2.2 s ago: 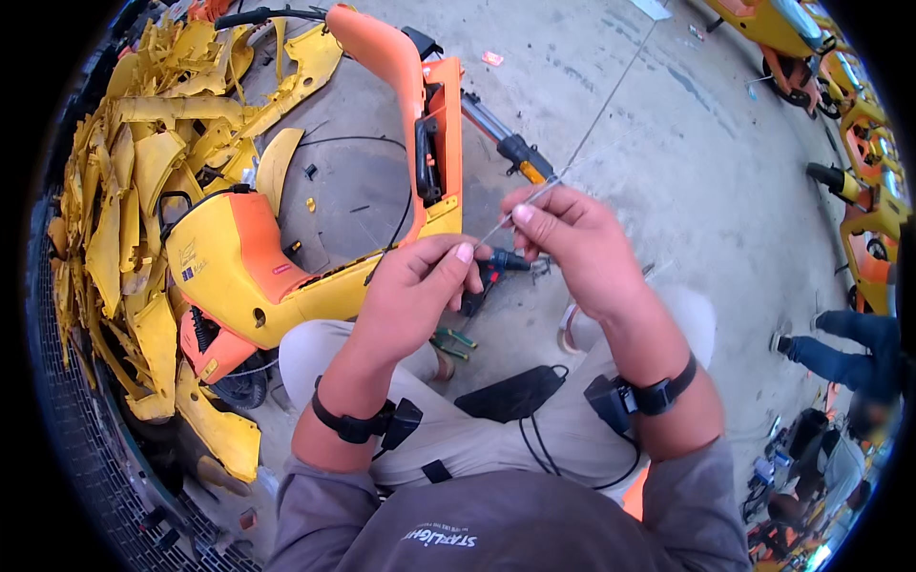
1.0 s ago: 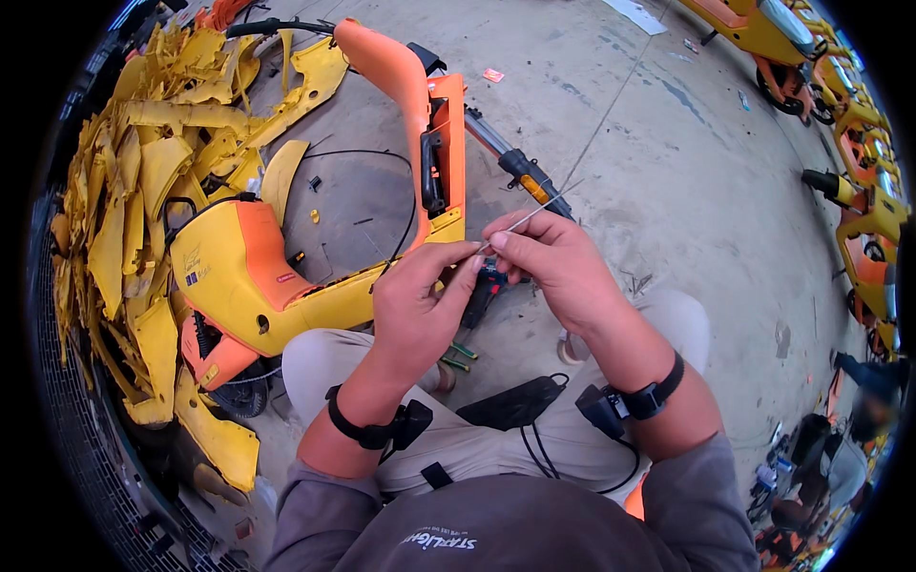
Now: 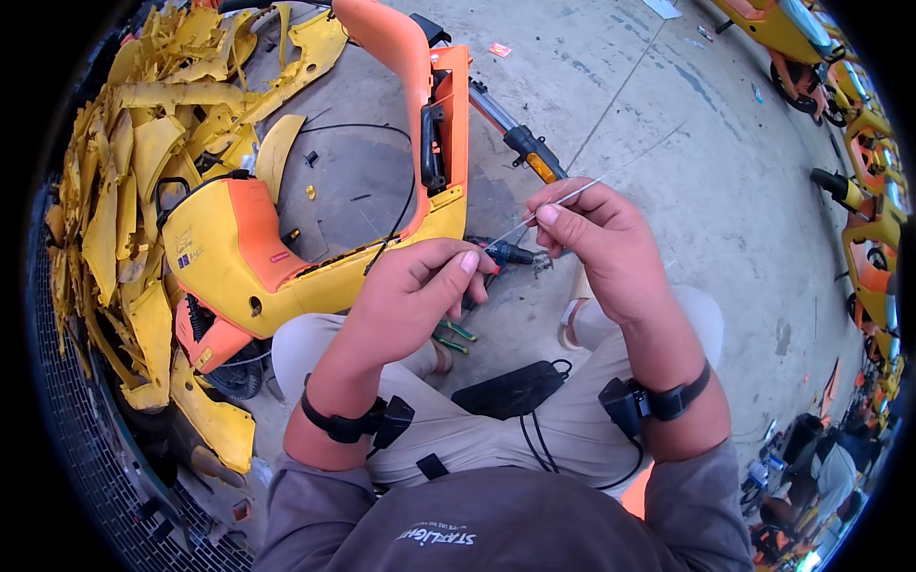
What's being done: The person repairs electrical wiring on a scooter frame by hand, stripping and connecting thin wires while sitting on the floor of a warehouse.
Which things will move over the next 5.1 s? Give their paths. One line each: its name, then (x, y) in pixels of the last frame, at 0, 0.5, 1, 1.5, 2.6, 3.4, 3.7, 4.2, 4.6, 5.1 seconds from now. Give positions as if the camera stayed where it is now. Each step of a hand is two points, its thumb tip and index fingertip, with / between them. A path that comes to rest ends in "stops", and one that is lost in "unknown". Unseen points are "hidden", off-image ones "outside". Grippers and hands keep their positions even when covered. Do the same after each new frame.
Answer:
thin silver steel wire: (577, 192) (557, 197) (562, 196) (572, 190) (587, 180) (587, 180) (584, 181) (576, 186) (590, 177) (562, 185)
left hand: (475, 263)/(491, 272) (474, 252)/(474, 236) (467, 252)/(471, 242) (461, 253)/(462, 243) (467, 243)/(465, 233) (455, 250)/(459, 241) (455, 241)/(453, 234) (453, 259)/(458, 253) (455, 249)/(455, 241) (454, 242)/(447, 237)
right hand: (546, 211)/(534, 203) (518, 221)/(505, 217) (544, 206)/(532, 200) (559, 196)/(546, 190) (563, 190)/(551, 184) (555, 198)/(547, 187) (535, 206)/(528, 195) (547, 199)/(536, 191) (538, 200)/(531, 190) (521, 208)/(515, 197)

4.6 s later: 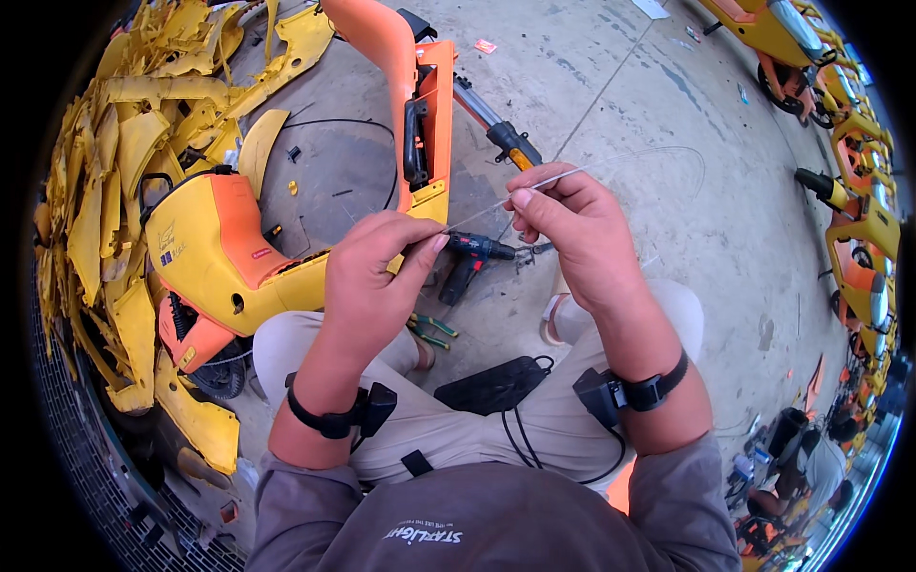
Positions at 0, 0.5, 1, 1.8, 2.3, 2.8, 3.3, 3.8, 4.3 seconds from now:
thin silver steel wire: (572, 172) (544, 179) (552, 173) (545, 171) (556, 172) (546, 175) (553, 172) (540, 172) (537, 174)
right hand: (520, 194)/(513, 184) (503, 202)/(497, 192) (530, 186)/(523, 177) (504, 198)/(498, 186) (527, 187)/(517, 179) (494, 205)/(486, 197) (517, 192)/(509, 178) (499, 198)/(490, 190) (481, 209)/(477, 200)

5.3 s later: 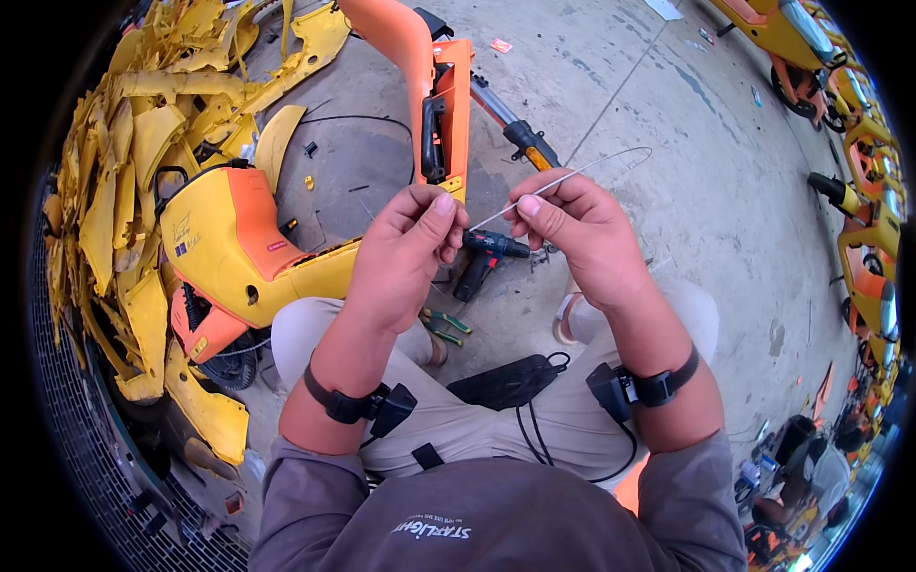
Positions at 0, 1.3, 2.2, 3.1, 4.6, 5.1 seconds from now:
thin silver steel wire: (570, 174) (575, 175) (579, 167) (581, 173) (644, 155) (647, 170)
left hand: (440, 197)/(453, 202) (482, 234)/(496, 235) (471, 239)/(489, 244) (470, 239)/(491, 243) (371, 224)/(379, 219) (362, 231)/(370, 221)
right hand: (526, 199)/(516, 195) (534, 208)/(524, 197) (597, 159)/(565, 156) (597, 161)/(573, 158) (702, 154)/(674, 142) (715, 172)/(692, 155)

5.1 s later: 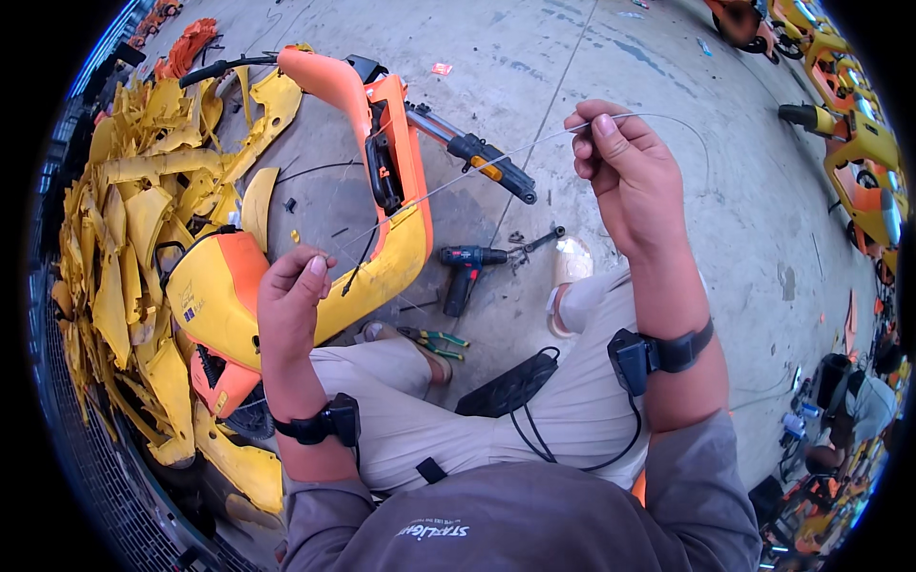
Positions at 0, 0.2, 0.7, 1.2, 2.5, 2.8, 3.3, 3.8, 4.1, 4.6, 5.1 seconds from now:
thin silver steel wire: (537, 140) (529, 143) (517, 142) (485, 145) (412, 203) (411, 201) (413, 201) (409, 195) (410, 198) (407, 193) (432, 191)
left hand: (315, 263)/(323, 254) (314, 265)/(321, 255) (304, 245)/(318, 236) (375, 237)/(367, 202) (388, 221)/(394, 211) (385, 220)/(391, 208) (383, 221)/(385, 208) (372, 219)/(376, 206) (374, 220)/(374, 211) stops
right hand: (606, 118)/(579, 110) (602, 118)/(576, 109) (600, 115)/(573, 103) (550, 129)/(524, 121) (486, 170)/(477, 170) (492, 166)/(479, 163) (499, 159)/(487, 159) (517, 150)/(497, 143) (520, 142)/(502, 152) (551, 132)/(529, 126) (549, 138)/(536, 148)

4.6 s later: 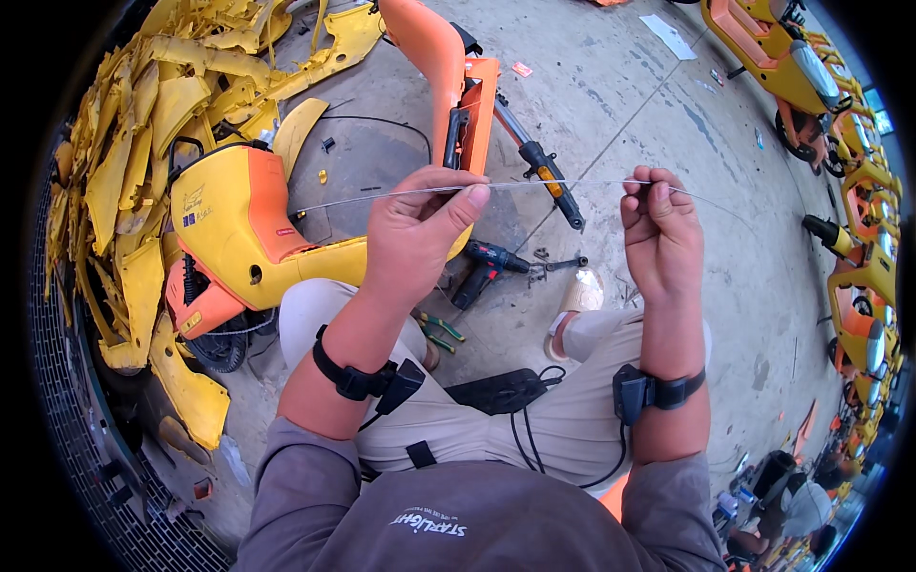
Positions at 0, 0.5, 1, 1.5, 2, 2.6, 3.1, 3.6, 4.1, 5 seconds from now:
thin silver steel wire: (527, 182) (548, 190) (643, 187) (639, 187) (682, 192) (602, 185) (603, 179) (608, 180) (629, 182) (659, 188)
left hand: (482, 192)/(480, 182) (481, 197)/(481, 187) (439, 159)/(443, 158) (440, 140)/(450, 145) (415, 126)/(424, 127) (449, 156)/(454, 143) unknown
right hand: (666, 184)/(649, 170) (658, 187)/(641, 189) (670, 187)/(659, 176) (683, 195)/(671, 200) (694, 198)/(684, 188) (726, 214)/(710, 215) (732, 223)/(723, 208) (741, 229)/(739, 202) (743, 232)/(742, 201) (747, 234)/(749, 203)

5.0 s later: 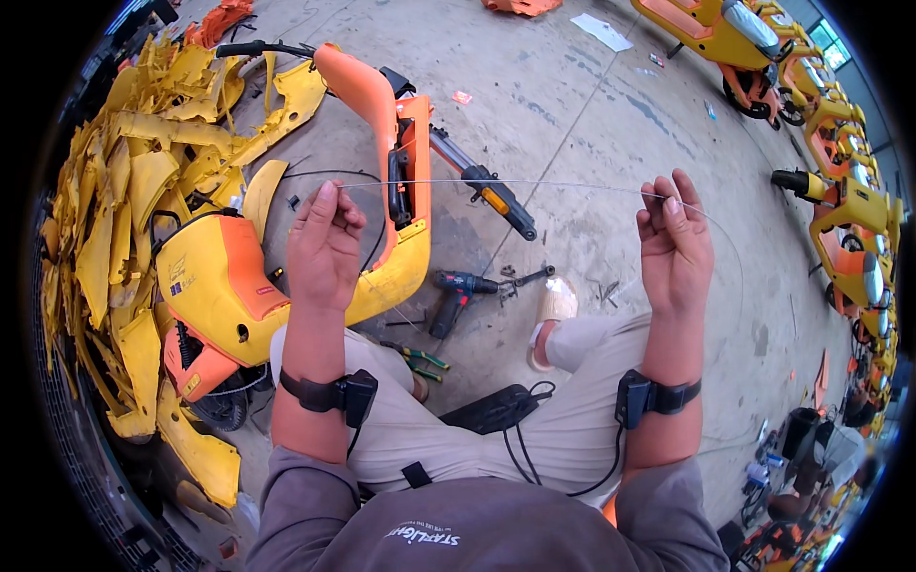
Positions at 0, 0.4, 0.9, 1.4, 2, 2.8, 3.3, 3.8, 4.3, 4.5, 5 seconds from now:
thin silver steel wire: (565, 184) (554, 191) (557, 201) (579, 171) (617, 171) (672, 200) (692, 204) (709, 195) (674, 177) (674, 179) (654, 175)
left hand: (324, 190)/(338, 183) (377, 205)/(401, 188) (444, 206)/(464, 200) (344, 198)/(364, 187) (297, 183)/(314, 190) (282, 180)/(299, 179) (281, 182)/(294, 179) (339, 177)/(354, 176) (429, 141)/(434, 150) (443, 137)/(446, 147) (402, 138)/(403, 153)
right hand: (677, 204)/(676, 173) (633, 201)/(634, 181) (546, 201)/(540, 191) (627, 176)/(606, 169) (672, 180)/(654, 175) (748, 224)/(735, 218) (755, 232)/(746, 220) (757, 228)/(743, 221) (731, 198)/(718, 199) (725, 201)/(710, 200) (714, 202)/(700, 197)

